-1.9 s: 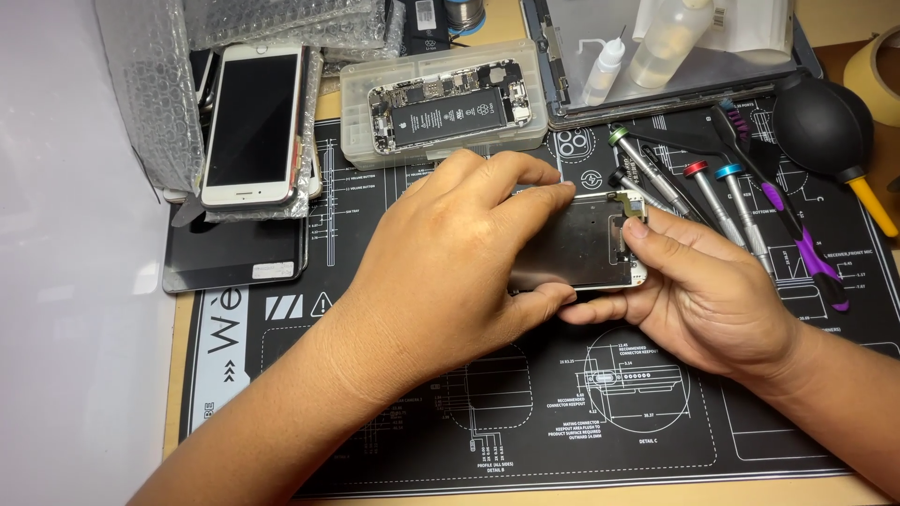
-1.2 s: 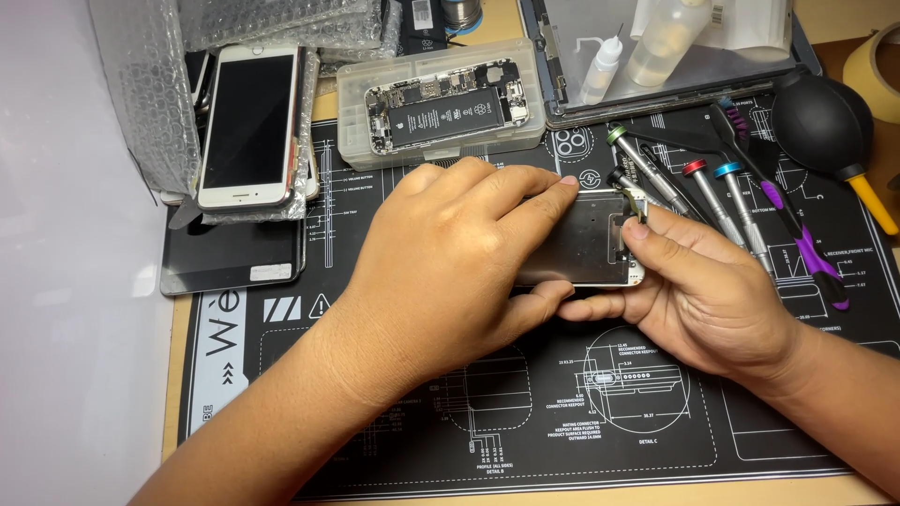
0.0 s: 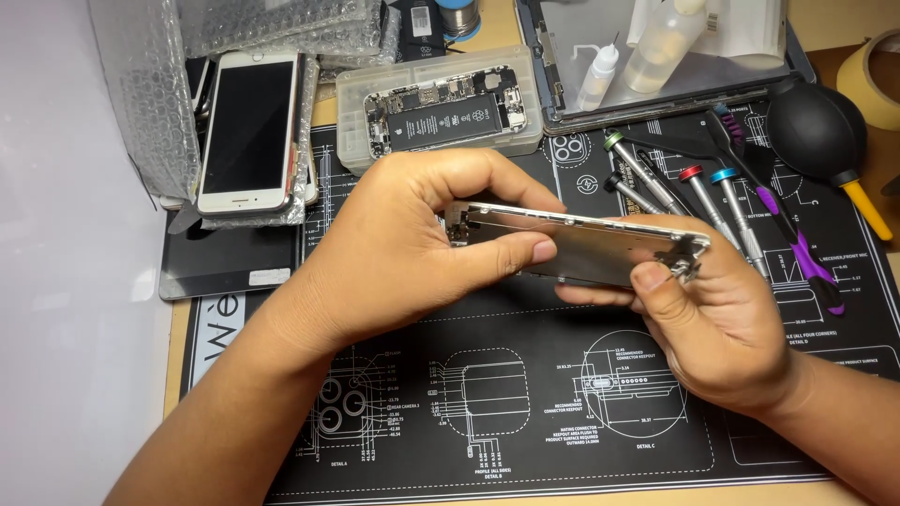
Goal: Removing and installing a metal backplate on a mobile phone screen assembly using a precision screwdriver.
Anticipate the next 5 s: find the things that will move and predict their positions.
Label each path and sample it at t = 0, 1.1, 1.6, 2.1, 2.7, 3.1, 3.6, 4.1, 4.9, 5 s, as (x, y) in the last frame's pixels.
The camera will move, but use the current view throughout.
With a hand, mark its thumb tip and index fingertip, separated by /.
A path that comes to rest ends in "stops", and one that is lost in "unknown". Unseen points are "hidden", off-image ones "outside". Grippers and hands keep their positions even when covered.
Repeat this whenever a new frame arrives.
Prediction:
phone screen assembly with metal backplate: (577, 246) (471, 89) (478, 96) (485, 103) stops
red-capped precision screwdriver: (712, 209) (712, 209) (698, 195) (720, 179) (642, 164) (631, 169) stops
left hand: (549, 243)/(552, 216) (428, 103)/(406, 71) (439, 113)/(420, 82) (449, 129)/(427, 102) (453, 134)/(433, 116) stops
right hand: (641, 273)/(607, 225) (725, 192)/(713, 197) (705, 190)/(726, 200) (764, 167)/(766, 159) (657, 180)/(733, 93) (647, 184)/(710, 107) stops

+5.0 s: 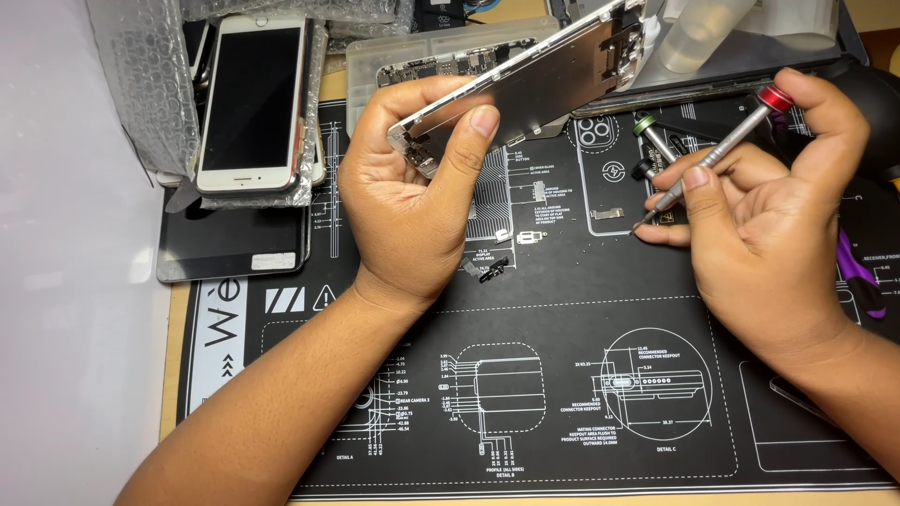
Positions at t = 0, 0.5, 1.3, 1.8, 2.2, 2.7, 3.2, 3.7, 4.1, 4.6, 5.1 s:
phone screen assembly with metal backplate: (519, 84) (528, 88) (661, 335) (651, 355) (651, 355) (651, 353) (651, 353) (651, 353) (653, 355) stops
red-capped precision screwdriver: (710, 159) (749, 147) (837, 247) (797, 222) (788, 222) (777, 221) (770, 219) (767, 217) (769, 219) (762, 224) (752, 223)
left hand: (486, 112)/(463, 88) (488, 115)/(471, 91) (636, 317)/(649, 294) (635, 344)/(641, 324) (637, 345)/(639, 323) (637, 343)/(638, 321) (635, 341)/(636, 321) (634, 340)/(632, 323) (635, 344)/(637, 323) (636, 346)/(647, 330) (637, 347)/(644, 329)
right hand: (690, 172)/(772, 88) (731, 157)/(797, 101) outside/(820, 222) (764, 224)/(724, 247) (752, 229)/(847, 180) (746, 229)/outside (745, 226)/outside (739, 224)/outside (713, 235)/outside (719, 250)/outside (726, 247)/(887, 130)

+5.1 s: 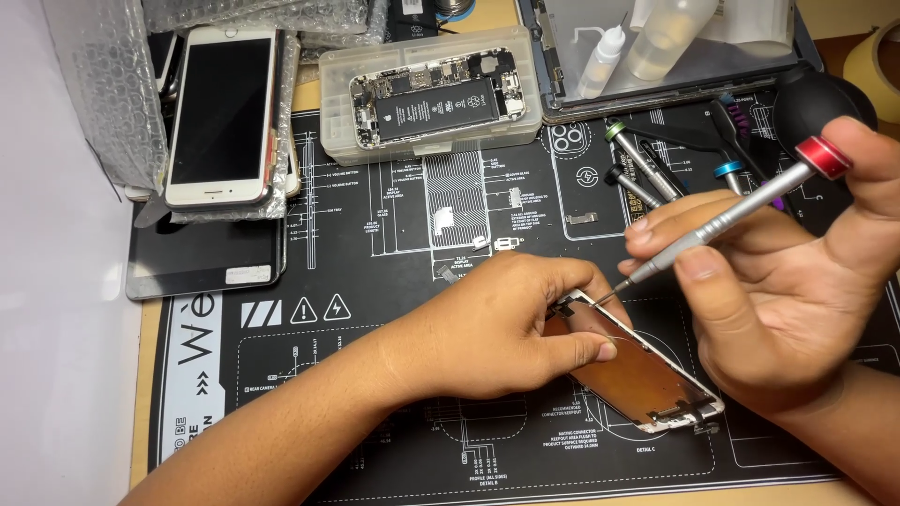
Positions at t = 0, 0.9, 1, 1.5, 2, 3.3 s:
phone screen assembly with metal backplate: (630, 364) (631, 365) (631, 365) (586, 392) (582, 385) (569, 382)
red-capped precision screwdriver: (714, 228) (702, 228) (705, 228) (689, 162) (667, 177) (670, 172)
left hand: (611, 352)/(617, 333) (611, 351)/(618, 332) (612, 351)/(618, 332) (545, 391)/(546, 377) (539, 387)/(540, 365) (532, 380)/(542, 359)
right hand: (692, 251)/(832, 137) (667, 257)/(817, 143) (666, 258)/(819, 146) (655, 184)/(755, 92) (638, 190)/(722, 107) (643, 185)/(732, 101)

